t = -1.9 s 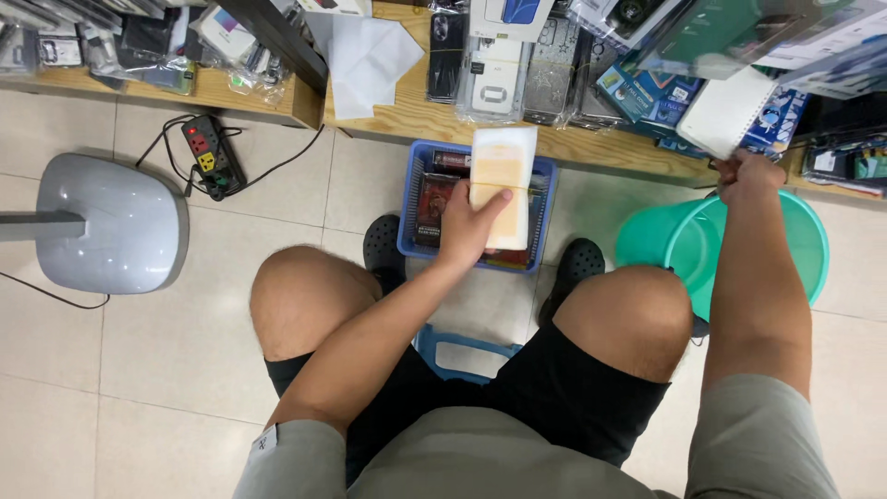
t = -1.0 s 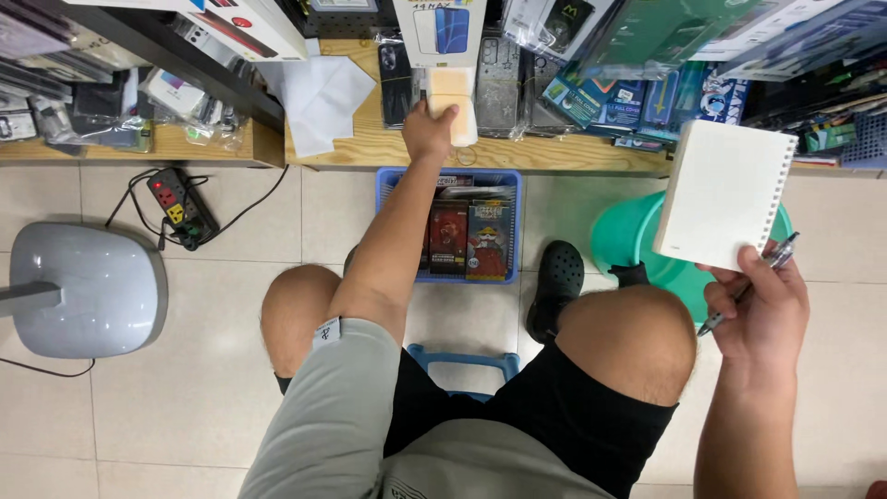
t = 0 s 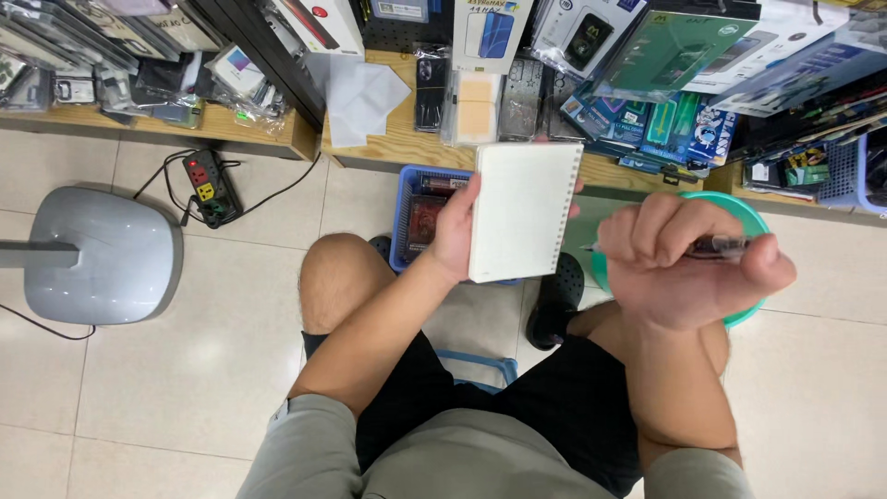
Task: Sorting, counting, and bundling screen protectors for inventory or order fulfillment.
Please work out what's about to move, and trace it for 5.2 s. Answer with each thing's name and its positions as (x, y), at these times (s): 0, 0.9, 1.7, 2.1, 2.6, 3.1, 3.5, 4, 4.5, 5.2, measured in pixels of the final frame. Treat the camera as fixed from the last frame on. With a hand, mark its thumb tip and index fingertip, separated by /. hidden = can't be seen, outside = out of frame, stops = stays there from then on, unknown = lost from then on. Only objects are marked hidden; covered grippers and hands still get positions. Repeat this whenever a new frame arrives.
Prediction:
white spiral notebook: (524, 211) (535, 249) (526, 238) stops
black and clear ballpoint pen: (679, 248) (595, 228) (579, 246) (581, 245) stops
left hand: (476, 175)/(546, 143) (497, 189)/(574, 178) (472, 194)/(572, 167) (473, 195)/(573, 171) (470, 195)/(573, 170) (476, 201)/(572, 173) (477, 201)/(572, 175) (478, 202)/(571, 177) (487, 192)/(570, 183) (470, 198)/(566, 174)
right hand: (761, 241)/(669, 265) (551, 217)/(559, 198) (530, 212)/(534, 219) (532, 207)/(539, 218) (533, 208)/(540, 217) (535, 205)/(540, 219) (534, 208)/(541, 218) (532, 206)/(539, 217) (543, 210)/(555, 217) (534, 208)/(540, 217)

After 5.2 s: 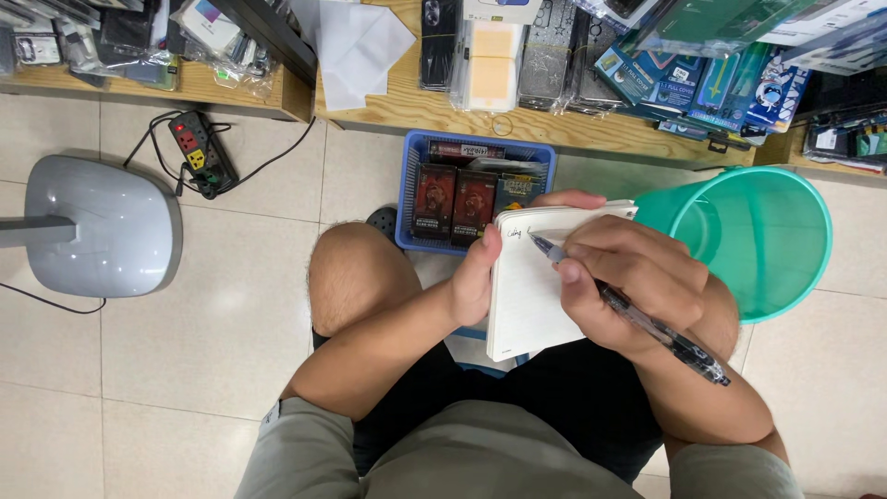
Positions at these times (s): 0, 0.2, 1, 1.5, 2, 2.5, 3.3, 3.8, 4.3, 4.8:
black and clear ballpoint pen: (628, 309) (629, 310) (631, 310) (638, 310) (637, 313) (641, 312) (645, 312) (648, 317) (652, 317) (676, 307)
left hand: (479, 235)/(604, 198) (477, 235)/(601, 200) (496, 231)/(602, 206) (494, 230)/(598, 206) (491, 232)/(599, 206) (493, 234)/(599, 207) (497, 234)/(602, 209) (497, 235)/(605, 211) (498, 237)/(604, 210) (491, 227)/(595, 202)
right hand: (561, 254)/(567, 263) (563, 256)/(569, 264) (571, 254)/(587, 276) (578, 256)/(597, 273) (576, 256)/(596, 273) (580, 258)/(602, 272) (585, 254)/(604, 272) (586, 256)/(608, 281) (593, 255)/(615, 273) (628, 249)/(630, 274)

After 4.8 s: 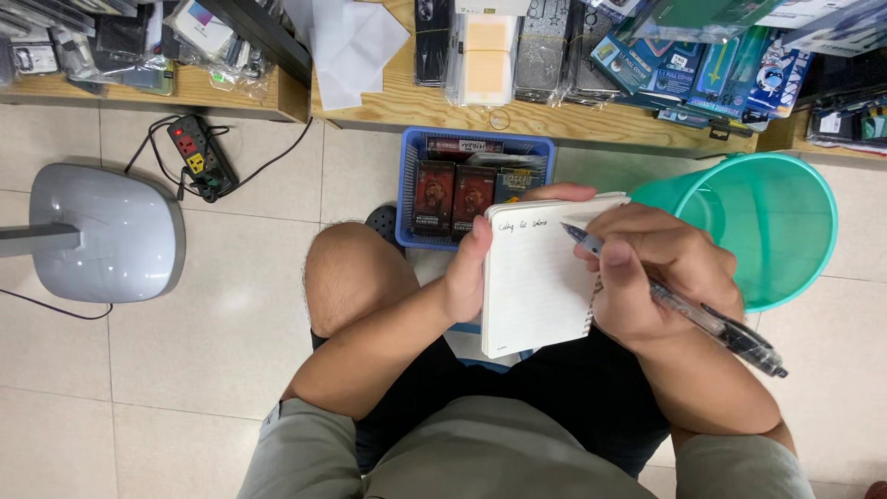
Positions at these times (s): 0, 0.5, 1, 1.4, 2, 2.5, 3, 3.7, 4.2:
black and clear ballpoint pen: (669, 298) (651, 300) (650, 301) (661, 305) (667, 295) (656, 288) (657, 289) (664, 294) (667, 295)
left hand: (482, 222)/(588, 194) (477, 222)/(583, 190) (476, 225)/(582, 198) (474, 227)/(581, 199) (467, 219)/(573, 190) (469, 221)/(574, 194) (469, 221)/(573, 194) (453, 217)/(572, 184) (453, 218)/(573, 183)
right hand: (620, 241)/(623, 266) (576, 238)/(597, 250) (577, 242)/(598, 256) (585, 239)/(608, 265) (588, 234)/(610, 253) (583, 230)/(600, 241) (583, 226)/(600, 246) (592, 220)/(603, 252) (593, 215)/(604, 249)

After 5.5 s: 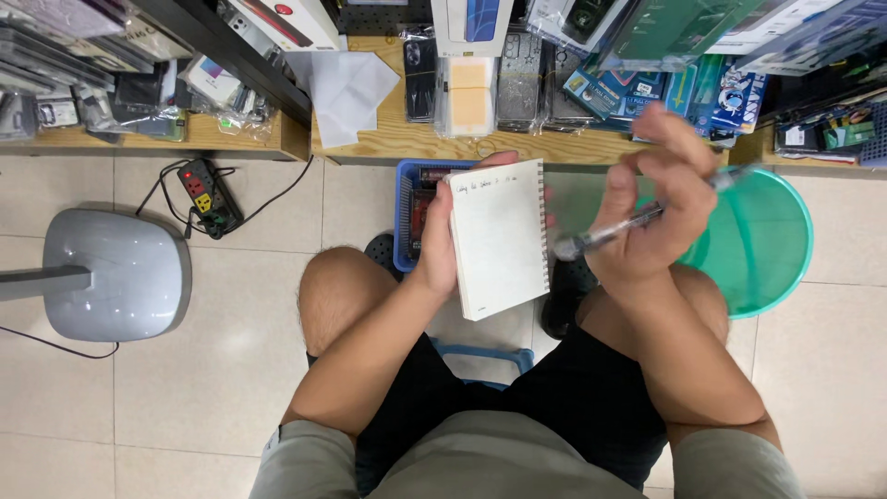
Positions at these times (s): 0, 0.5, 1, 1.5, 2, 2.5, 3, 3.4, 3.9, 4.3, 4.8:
white spiral notebook: (499, 238) (489, 225) (716, 114) (710, 117) (687, 103) stops
black and clear ballpoint pen: (649, 215) (591, 208) (777, 160) (762, 135) (716, 109) (714, 103) (705, 98) (697, 101) stops
stack of white screen protector sleeves with handwriting: hidden hidden hidden hidden (487, 187) (487, 187) (487, 187) (487, 187) (471, 190) (476, 190) (503, 170)
left hand: (443, 192)/(527, 159) (425, 178)/(492, 136) (534, 197)/(517, 162) (576, 289)/(577, 262) (551, 300)/(547, 272) (539, 313)/(534, 285) (535, 325)/(533, 298) (534, 346)/(531, 320) (521, 352)/(531, 308) (527, 341)/(525, 315) (512, 289)/(498, 272)
right hand: (624, 170)/(641, 169) (564, 175)/(584, 157) (740, 139)/(746, 134) (724, 134)/(731, 126) (721, 124)/(729, 128) (710, 125)/(717, 121) (698, 125)/(715, 107) (650, 122)/(659, 118) (475, 200)/(491, 188) (472, 202)/(493, 196) (519, 173)/(508, 168)

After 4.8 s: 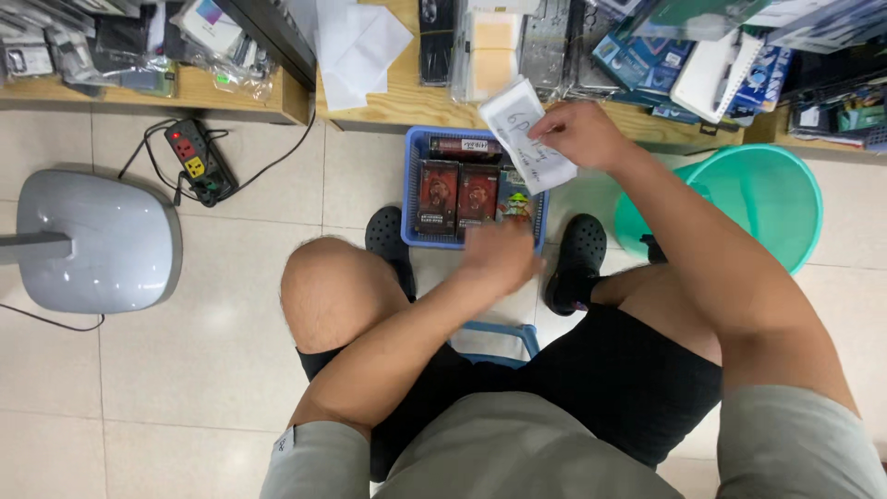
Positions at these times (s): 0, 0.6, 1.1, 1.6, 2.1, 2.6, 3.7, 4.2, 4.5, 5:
stack of white screen protector sleeves with handwriting: (528, 136) (527, 162) (530, 177) (523, 194) (514, 181) (512, 172) (519, 174) (518, 161) (482, 151) (441, 133)
yellow rubber band: hidden (523, 170) (526, 190) (517, 203) (516, 196) (515, 190) (512, 225) (527, 203) (536, 189) hidden
left hand: (540, 260)/(523, 242) (513, 136)/(518, 128) (513, 152)/(514, 156) (514, 162)/(510, 177) (493, 142)/(494, 158) (491, 131)/(493, 143) (505, 140)/(500, 154) (502, 140)/(493, 160) (450, 119)/(448, 141) (401, 106)/(405, 110)
right hand: (544, 140)/(533, 135) (561, 170)/(552, 146) (552, 181)/(551, 183) (549, 189)/(547, 200) (554, 203)/(560, 214) (553, 215)/(564, 228) (493, 255)/(525, 246) (501, 236)/(519, 249) (517, 216)/(534, 233) (549, 168)/(544, 167)

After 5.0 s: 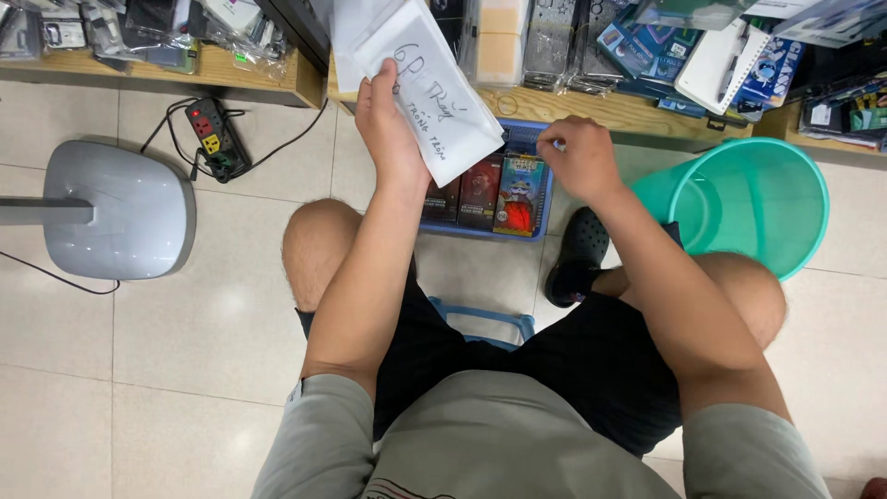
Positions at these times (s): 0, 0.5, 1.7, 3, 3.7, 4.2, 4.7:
stack of white screen protector sleeves with handwriting: (428, 94) (422, 103) (477, 106) (567, 137) (559, 116) (552, 117) (552, 119)
left hand: (390, 65)/(395, 71) (384, 72)/(386, 78) (458, 105)/(507, 56) (556, 174)/(573, 139) (529, 139)/(523, 108) (507, 136)/(519, 112) (524, 144)/(526, 131)
right hand: (542, 145)/(537, 143) (503, 193)/(506, 193) (505, 147)/(494, 135) (570, 135)/(601, 89) (562, 134)/(567, 119) (564, 130)/(572, 113) (561, 138)/(571, 129)

